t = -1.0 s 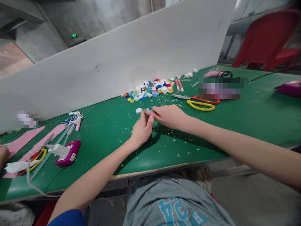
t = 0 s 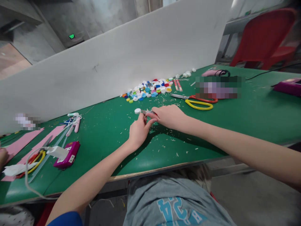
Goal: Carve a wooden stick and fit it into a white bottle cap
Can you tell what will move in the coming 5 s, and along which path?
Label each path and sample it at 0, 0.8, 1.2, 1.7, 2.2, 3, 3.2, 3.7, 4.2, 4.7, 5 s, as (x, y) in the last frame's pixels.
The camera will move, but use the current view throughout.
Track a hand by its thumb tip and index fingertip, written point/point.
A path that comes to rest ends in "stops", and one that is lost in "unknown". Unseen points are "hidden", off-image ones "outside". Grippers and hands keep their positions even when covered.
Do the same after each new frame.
red utility knife: (150, 114) (151, 112) (151, 112) (159, 99) (149, 111) stops
left hand: (155, 117)/(147, 120) (154, 117)/(147, 122) (154, 116)/(147, 122) (151, 116)/(144, 124) (147, 114)/(147, 122) (154, 118)/(147, 121) (155, 119)/(147, 121) (154, 117)/(147, 122) (153, 116)/(148, 121) stops
right hand: (148, 114)/(156, 115) (150, 114)/(157, 112) (150, 113)/(157, 112) (155, 100)/(164, 101) (147, 113)/(154, 113) (147, 116)/(154, 115) (146, 117)/(153, 116) (151, 116)/(156, 116) (152, 115)/(155, 114) (152, 114)/(156, 114) (150, 111)/(157, 112)

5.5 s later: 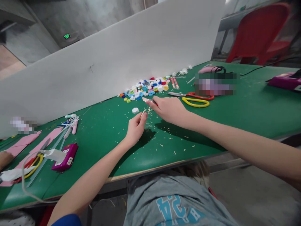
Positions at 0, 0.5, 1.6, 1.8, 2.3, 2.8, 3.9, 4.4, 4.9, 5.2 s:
red utility knife: (150, 102) (147, 111) (146, 113) (146, 113) (146, 114) (147, 112) (148, 107) (149, 104) (147, 112) (147, 112)
left hand: (147, 112)/(141, 124) (143, 112)/(142, 123) (142, 114)/(141, 123) (143, 114)/(142, 122) (153, 117)/(146, 120) (151, 115)/(148, 119) (147, 112)/(140, 123) (142, 111)/(142, 119) (143, 111)/(144, 119) (143, 115)/(144, 119)
right hand: (148, 101)/(155, 105) (143, 111)/(151, 114) (142, 116)/(149, 116) (143, 116)/(149, 116) (143, 116)/(149, 115) (147, 114)/(152, 113) unknown

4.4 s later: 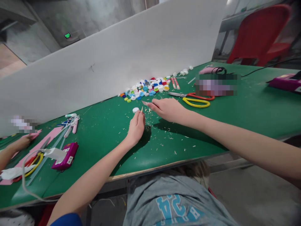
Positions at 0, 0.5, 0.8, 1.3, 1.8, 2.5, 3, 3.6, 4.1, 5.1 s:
red utility knife: (150, 104) (148, 112) (148, 111) (148, 112) (148, 113) (149, 111) (148, 113) (149, 113) (152, 103) (148, 113)
left hand: (143, 111)/(143, 119) (144, 111)/(144, 119) (143, 115)/(144, 119) (152, 116)/(145, 120) (151, 115)/(146, 118) (143, 112)/(145, 117) (147, 114)/(146, 118) (152, 115)/(149, 120) (145, 112)/(140, 121) unknown
right hand: (148, 104)/(154, 109) (144, 113)/(152, 115) (144, 113)/(152, 115) (146, 115)/(153, 113) (147, 115)/(153, 115) (145, 112)/(154, 114) (146, 114)/(153, 115) (151, 115)/(154, 114) (150, 106)/(158, 108) (147, 115)/(153, 116)

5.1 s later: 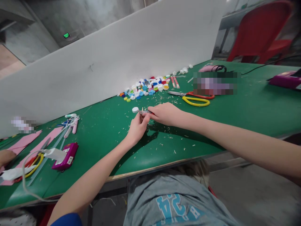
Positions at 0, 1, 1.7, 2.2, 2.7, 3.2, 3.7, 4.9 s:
right hand: (146, 115)/(153, 115) (151, 114)/(153, 113) (149, 113)/(154, 112) (144, 109)/(152, 109) (145, 114)/(149, 113) (148, 115)/(151, 114) (149, 115)/(153, 113) (144, 112)/(150, 112)

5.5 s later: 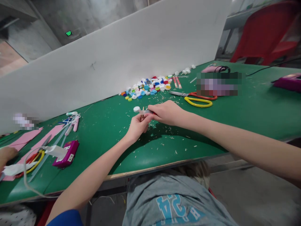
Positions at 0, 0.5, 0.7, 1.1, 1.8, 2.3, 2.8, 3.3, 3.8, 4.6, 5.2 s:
red utility knife: (148, 112) (148, 111) (148, 112) (149, 112) (149, 111) (157, 99) (149, 109) (149, 111) stops
right hand: (147, 115)/(152, 114) (147, 114)/(152, 113) (148, 115)/(153, 115) (148, 113)/(154, 114) (150, 113)/(155, 114) (156, 101)/(159, 101) (147, 110)/(154, 111) (147, 113)/(154, 114) (150, 114)/(154, 115) (153, 115)/(156, 115) (152, 114)/(158, 115)

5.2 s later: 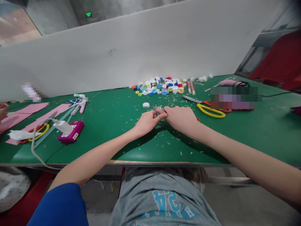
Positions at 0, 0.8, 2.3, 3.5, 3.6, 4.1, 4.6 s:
red utility knife: (161, 110) (171, 101) (160, 111) stops
left hand: (166, 113)/(154, 120) (162, 111)/(153, 119) (167, 113)/(158, 120) (166, 113)/(162, 120) (166, 113)/(162, 120) (166, 112)/(160, 121) (166, 112)/(158, 121)
right hand: (163, 112)/(167, 115) (169, 102)/(174, 104) (162, 114)/(164, 113) (164, 115)/(165, 116) (164, 115)/(165, 116) (165, 114)/(166, 116) (163, 113)/(166, 113)

